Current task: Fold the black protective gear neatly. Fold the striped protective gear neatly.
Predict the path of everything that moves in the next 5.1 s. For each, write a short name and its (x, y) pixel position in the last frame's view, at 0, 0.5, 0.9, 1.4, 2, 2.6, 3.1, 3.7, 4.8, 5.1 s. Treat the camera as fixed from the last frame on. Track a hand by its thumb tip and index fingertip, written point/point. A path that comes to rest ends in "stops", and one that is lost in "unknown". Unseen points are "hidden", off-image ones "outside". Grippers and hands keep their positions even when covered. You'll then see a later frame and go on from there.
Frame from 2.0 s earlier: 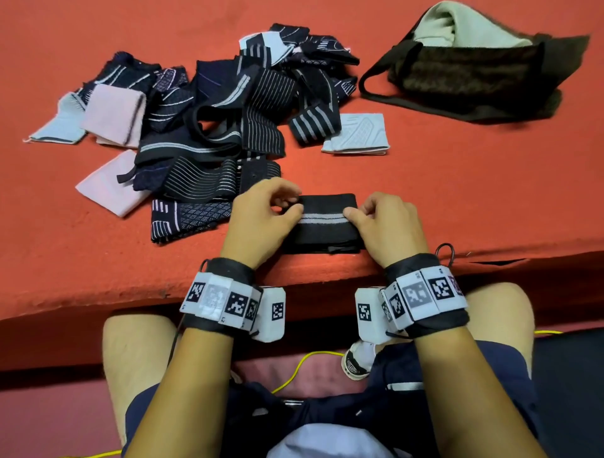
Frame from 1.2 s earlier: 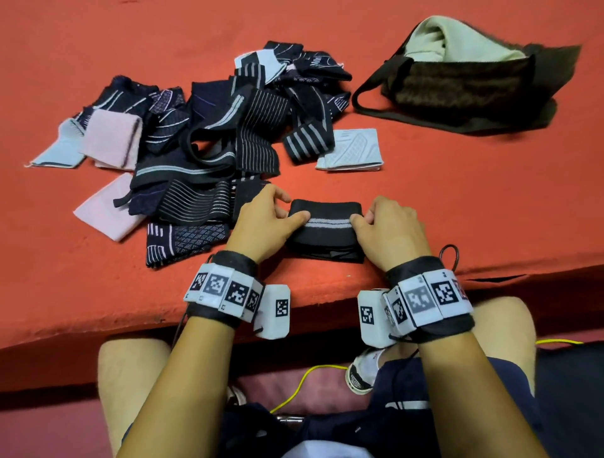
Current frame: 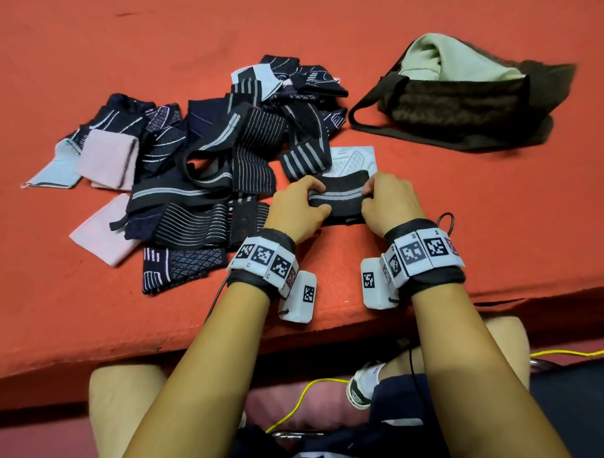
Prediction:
black wrap with grey center stripe: (341, 196) (319, 201) (337, 197) stops
black pinstriped elastic wrap: (210, 225) (210, 225) (215, 223) (218, 228) (262, 241) (258, 228) (254, 249) (258, 249) (250, 252) (265, 245)
left hand: (329, 206)/(327, 191) (288, 210)/(285, 199) (183, 231)/(173, 211) (160, 234)/(171, 224) (186, 247)/(190, 246) (175, 255)/(180, 248) (170, 260)/(172, 237) (192, 254)/(191, 231) (173, 246)/(160, 227) (248, 248)/(252, 236)
right hand: (377, 201)/(366, 194) (325, 195)/(326, 187) (245, 241)/(228, 212) (269, 219)/(249, 200) (340, 225)/(326, 226) (357, 211)/(343, 203) (342, 243)/(322, 242) (336, 249)/(314, 232) (296, 263)/(304, 223) (279, 269)/(308, 217)

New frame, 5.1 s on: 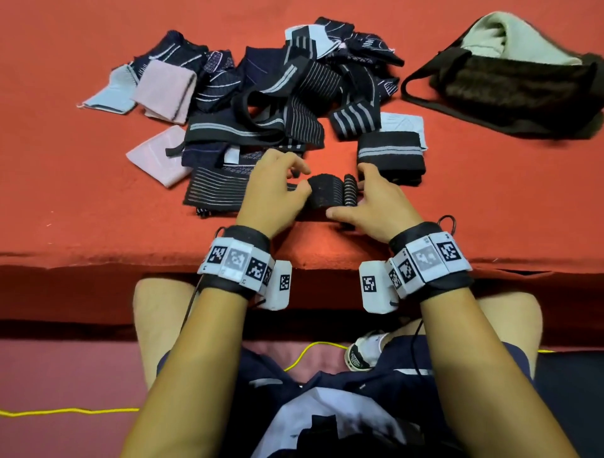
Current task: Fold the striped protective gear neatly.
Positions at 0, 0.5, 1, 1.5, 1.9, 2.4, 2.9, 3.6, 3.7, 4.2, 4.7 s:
black pinstriped elastic wrap: (311, 192) (268, 192) (273, 193) (266, 193) (329, 205) (333, 204) (343, 211) (281, 196) (276, 195) (316, 199) (326, 199)
left hand: (303, 185)/(307, 176) (330, 205)/(332, 179) (345, 183)/(351, 152) (328, 202)/(334, 183) (335, 192)/(337, 186) (327, 190)/(329, 185) (361, 231)/(347, 184) (355, 211)/(339, 159) (335, 197)/(340, 161) (295, 176)/(306, 151) (276, 174)/(286, 155)
right hand: (327, 210)/(358, 170) (343, 189)/(354, 194) (354, 167)/(357, 180) (341, 201)/(337, 203) (363, 197)/(374, 200) (411, 193)/(404, 197) (412, 162)/(417, 160) (344, 180)/(349, 179) (358, 176)/(346, 175) (336, 196)/(350, 205) (353, 171)/(361, 171)

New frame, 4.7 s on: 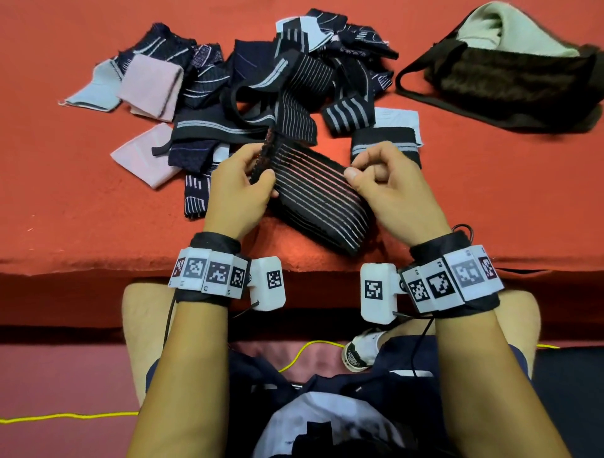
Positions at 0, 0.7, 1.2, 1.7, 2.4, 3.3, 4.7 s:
black pinstriped elastic wrap: (319, 198) (296, 189) (277, 191) (278, 196) (324, 182) (304, 195) (325, 202)
left hand: (266, 173)/(277, 152) (204, 172)/(210, 160) (155, 163)/(152, 161) (168, 153)/(165, 153) (328, 209)/(324, 185) (271, 202)/(270, 159) (269, 209)/(290, 181)
right hand: (346, 169)/(354, 169) (360, 179)/(361, 167) (347, 226)/(355, 193) (390, 194)/(379, 176) (352, 178)/(359, 193) (311, 202)/(328, 176) (377, 201)/(379, 199)

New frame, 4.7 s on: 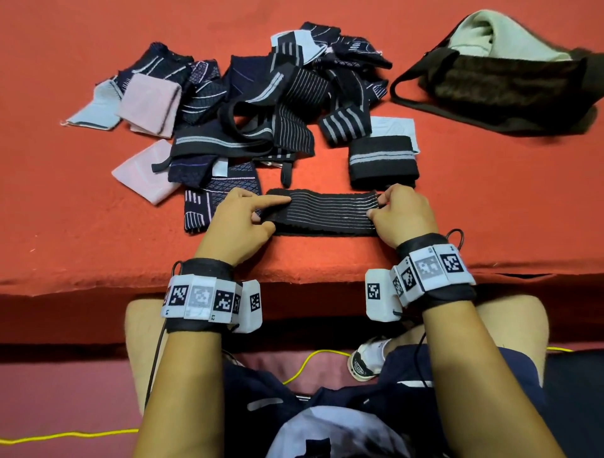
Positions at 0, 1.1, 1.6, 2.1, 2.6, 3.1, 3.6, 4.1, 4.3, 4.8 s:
black pinstriped elastic wrap: (324, 212) (311, 215) (310, 214) (296, 219) (339, 206) (335, 216) (336, 219) (337, 220) (338, 220) (373, 171)
left hand: (269, 222)/(288, 193) (291, 218)/(272, 185) (280, 208)/(271, 181) (265, 206)/(259, 185) (347, 226)/(339, 181) (311, 214)/(317, 193) (316, 218)/(314, 191) (319, 218)/(312, 196) (319, 219)/(317, 188) (347, 172)/(354, 149)
right hand: (376, 210)/(378, 207) (317, 223)/(315, 211) (313, 231)/(302, 211) (304, 229)/(298, 224) (334, 198)/(340, 215) (362, 216)/(362, 214) (365, 222)/(370, 228) (363, 220)/(372, 225) (359, 222)/(370, 210) (394, 175)/(396, 178)

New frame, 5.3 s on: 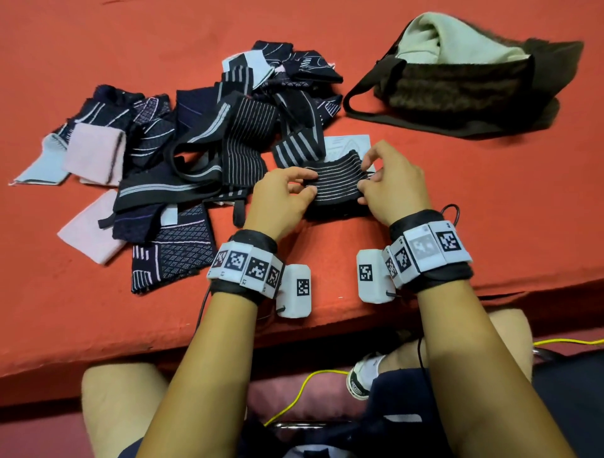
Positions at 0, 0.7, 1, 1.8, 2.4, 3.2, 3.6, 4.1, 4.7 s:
black pinstriped elastic wrap: (336, 182) (328, 187) (330, 187) hidden hidden (318, 188) stops
black pinstriped elastic wrap: (246, 144) (246, 144) (246, 144) (246, 144) (241, 149) (220, 177) (223, 223) (236, 239) (246, 227)
left hand: (316, 188)/(322, 178) (314, 202)/(317, 178) (313, 199)/(316, 177) (230, 179)/(230, 166) (225, 154)/(235, 136) (192, 184)/(217, 173) (204, 231)/(217, 225) (230, 251)/(238, 243) (229, 234)/(240, 233)
right hand: (365, 186)/(359, 171) (363, 188)/(348, 185) (362, 190)/(349, 188) (269, 156)/(276, 155) (249, 150)/(258, 143) (239, 172)/(246, 152) (240, 230)/(240, 209) (254, 246)/(244, 205) (272, 227)/(266, 193)

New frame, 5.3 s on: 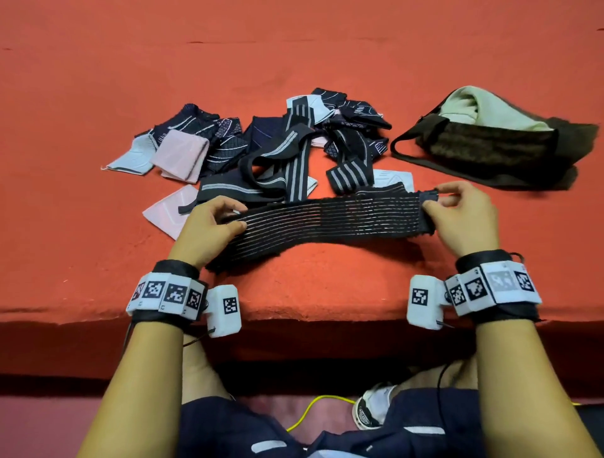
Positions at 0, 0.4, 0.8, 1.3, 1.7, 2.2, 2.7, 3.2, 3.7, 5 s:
black pinstriped elastic wrap: (321, 220) (317, 244) (304, 251) (272, 237) (256, 239) (250, 243) (292, 242) (310, 255) (298, 253) (336, 251)
left hand: (243, 225)/(247, 213) (262, 226)/(266, 214) (313, 212)/(311, 225) (234, 221)/(236, 218) (209, 224)/(214, 219) (203, 230)/(209, 222) (252, 240)/(257, 220) (271, 251)/(274, 230) (269, 239)/(265, 219) (320, 243)/(322, 229)
right hand: (430, 204)/(432, 190) (388, 213)/(391, 203) (313, 228)/(313, 219) (304, 246)/(303, 227) (300, 249)/(294, 230) (293, 249)/(291, 242) (353, 248)/(338, 235) (308, 266)/(294, 248) (320, 265)/(311, 253) (357, 242)/(353, 240)

